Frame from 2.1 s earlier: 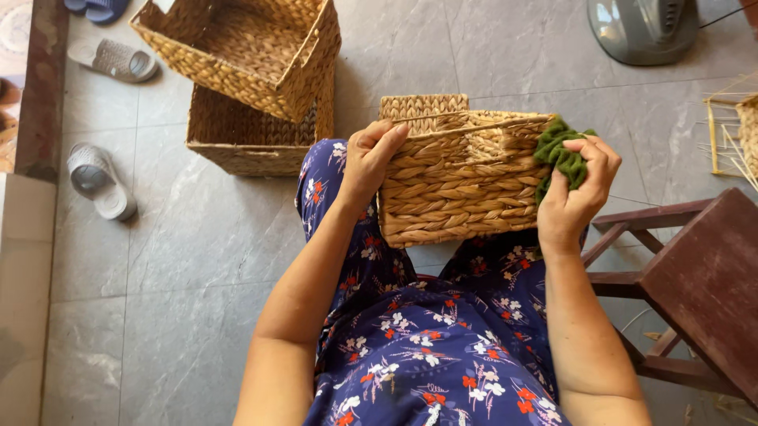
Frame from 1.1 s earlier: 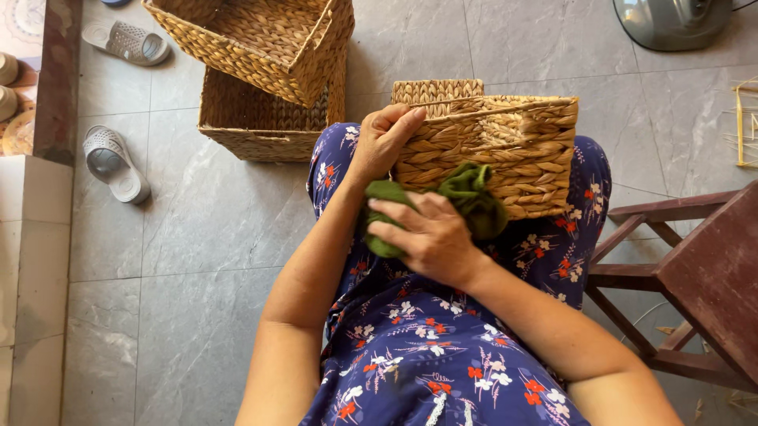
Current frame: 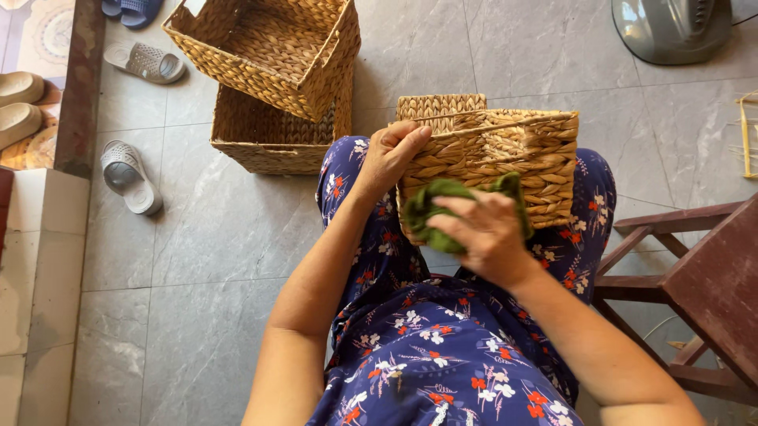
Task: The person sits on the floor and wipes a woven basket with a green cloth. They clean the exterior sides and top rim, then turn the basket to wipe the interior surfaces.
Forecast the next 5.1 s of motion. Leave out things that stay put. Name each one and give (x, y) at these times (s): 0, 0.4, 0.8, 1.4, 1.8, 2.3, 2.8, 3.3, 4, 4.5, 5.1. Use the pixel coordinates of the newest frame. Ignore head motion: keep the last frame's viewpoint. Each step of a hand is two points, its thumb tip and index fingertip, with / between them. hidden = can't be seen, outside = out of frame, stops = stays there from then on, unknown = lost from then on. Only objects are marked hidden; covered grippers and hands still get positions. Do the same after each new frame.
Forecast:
green cloth: (456, 211) (535, 171) (434, 215) (532, 181) (444, 213) (537, 170) (434, 215) (543, 170) (554, 171) (465, 204) (573, 173)
left hand: (427, 130)/(410, 151) (428, 124)/(420, 147) (422, 124)/(413, 146) (425, 125)/(424, 144) (421, 127)/(417, 143) (426, 124)/(421, 144) (424, 126)/(414, 147) (424, 121)/(425, 140) stops
right hand: (438, 242)/(436, 221) (528, 189)/(526, 176) (398, 240)/(378, 224) (516, 196)/(510, 181) (415, 231)/(391, 222) (532, 187)/(526, 168) (431, 233)/(404, 220) (530, 179)/(526, 172) (557, 177)/(547, 164) (431, 225)/(412, 211) (566, 180)/(563, 167)

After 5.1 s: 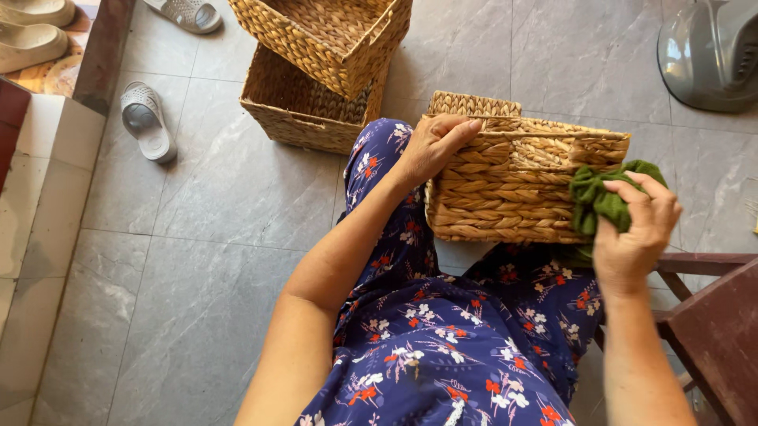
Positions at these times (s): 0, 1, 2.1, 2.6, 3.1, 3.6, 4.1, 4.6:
green cloth: (606, 199) (566, 176) (492, 194) (556, 208) (446, 211) (577, 207) (470, 209) (586, 206)
left hand: (476, 123)/(460, 142) (473, 123)/(461, 138) (475, 117)/(459, 143) (474, 122)/(464, 142) (462, 119)/(454, 139) (467, 125)/(452, 145) (459, 116)/(447, 139) (465, 121)/(455, 141)
right hand: (597, 205)/(598, 191) (554, 196)/(554, 177) (473, 214)/(472, 190) (559, 223)/(554, 195) (436, 236)/(420, 209) (585, 210)/(582, 189) (439, 225)/(428, 200) (580, 206)/(584, 184)

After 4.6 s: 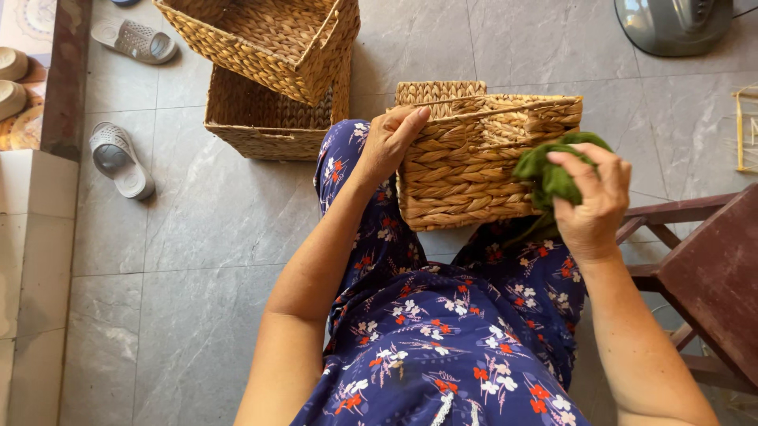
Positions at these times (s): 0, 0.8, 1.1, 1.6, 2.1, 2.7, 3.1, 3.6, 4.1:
green cloth: (557, 174) (527, 179) (532, 167) (453, 191) (476, 176) (589, 160) (444, 200) (547, 178) (593, 192)
left hand: (424, 110)/(419, 130) (420, 112)/(416, 131) (417, 110)/(415, 128) (421, 114)/(417, 133) (418, 106)/(414, 126) (429, 108)/(421, 128) (428, 107)/(428, 114) (486, 116)/(478, 119) (568, 78)/(540, 86)
right hand: (552, 175)/(550, 153) (527, 197)/(519, 174) (515, 186)/(508, 166) (457, 210)/(444, 190) (447, 192)/(438, 171) (586, 166)/(589, 142) (424, 224)/(406, 205) (547, 182)/(548, 167) (618, 180)/(624, 164)

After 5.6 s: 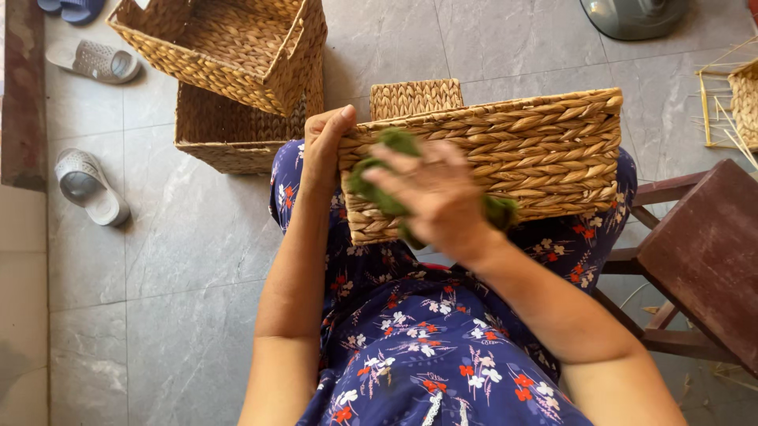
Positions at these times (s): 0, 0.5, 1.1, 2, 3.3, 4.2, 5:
rectangular woven basket: (486, 163) (474, 164) (474, 163) (486, 161) (465, 171) (473, 163) (473, 164)
green cloth: (415, 187) (507, 156) (500, 164) (396, 213) (556, 132) (475, 145) (568, 142)
left hand: (348, 107)/(341, 137) (344, 110)/(339, 139) (361, 115)/(340, 142) (364, 114)/(346, 142) (347, 122)/(331, 150) (343, 110)/(342, 140) (350, 116)/(339, 144)
right hand: (397, 196)/(375, 170) (487, 173)/(475, 140) (502, 168)/(488, 140) (382, 234)/(358, 220) (524, 130)/(543, 105) (463, 176)/(464, 161) (555, 166)/(556, 147)

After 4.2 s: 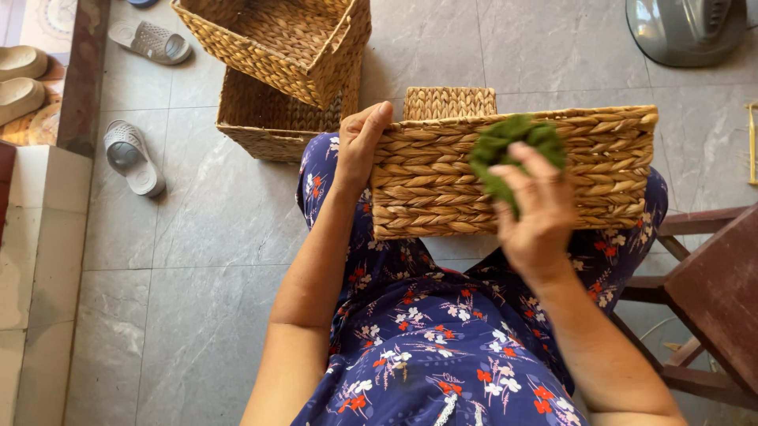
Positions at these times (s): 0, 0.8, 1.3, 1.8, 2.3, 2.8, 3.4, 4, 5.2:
green cloth: (514, 154) (611, 161) (422, 210) (595, 176) (465, 182) (553, 145) (610, 146) (438, 192) (482, 216)
right hand: (498, 184)/(501, 169) (593, 185)/(598, 165) (387, 235)/(370, 210) (570, 192)/(582, 177) (437, 210)/(444, 184) (538, 170)/(539, 145) (597, 171)/(594, 147) (379, 219)/(363, 189) (469, 234)/(460, 226)

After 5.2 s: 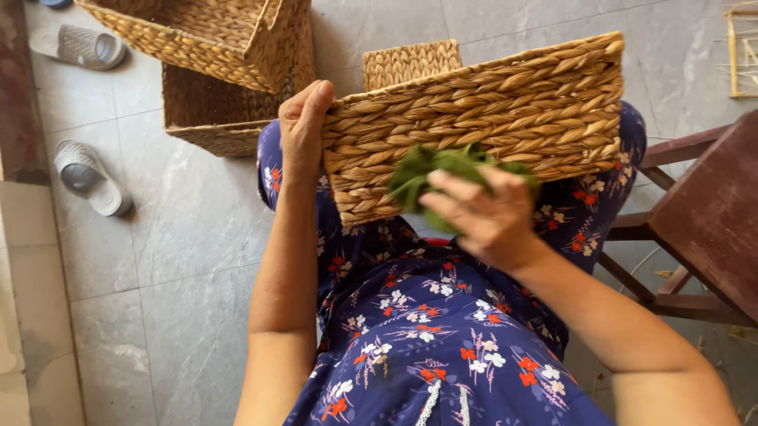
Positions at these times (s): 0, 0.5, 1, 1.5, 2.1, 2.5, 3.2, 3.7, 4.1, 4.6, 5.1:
rectangular woven basket: (474, 128) (466, 125) (451, 121) (436, 118) (445, 120) (442, 120) (447, 119) (449, 118) (441, 120) (453, 116) (451, 115)
green cloth: (450, 182) (587, 144) (637, 63) (572, 35) (469, 101) (518, 117) (525, 100) (421, 119) (540, 72) (415, 139) (537, 132)
left hand: (325, 84)/(322, 116) (306, 91)/(320, 111) (301, 19)/(329, 38) (305, 29)/(337, 32) (326, 43)/(350, 44) (337, 38)/(349, 41) (341, 39)/(352, 43) (336, 40)/(347, 42) (343, 39)/(355, 43) (338, 37)/(349, 40) (346, 36)/(358, 40)
right hand: (440, 203)/(429, 197) (619, 136)/(630, 100) (702, 32)/(683, 20) (575, 44)/(575, 17) (453, 110)/(444, 90) (461, 115)/(459, 90) (537, 102)/(526, 73) (353, 138)/(330, 122) (547, 76)/(546, 39) (338, 197)/(325, 171) (516, 143)/(513, 126)

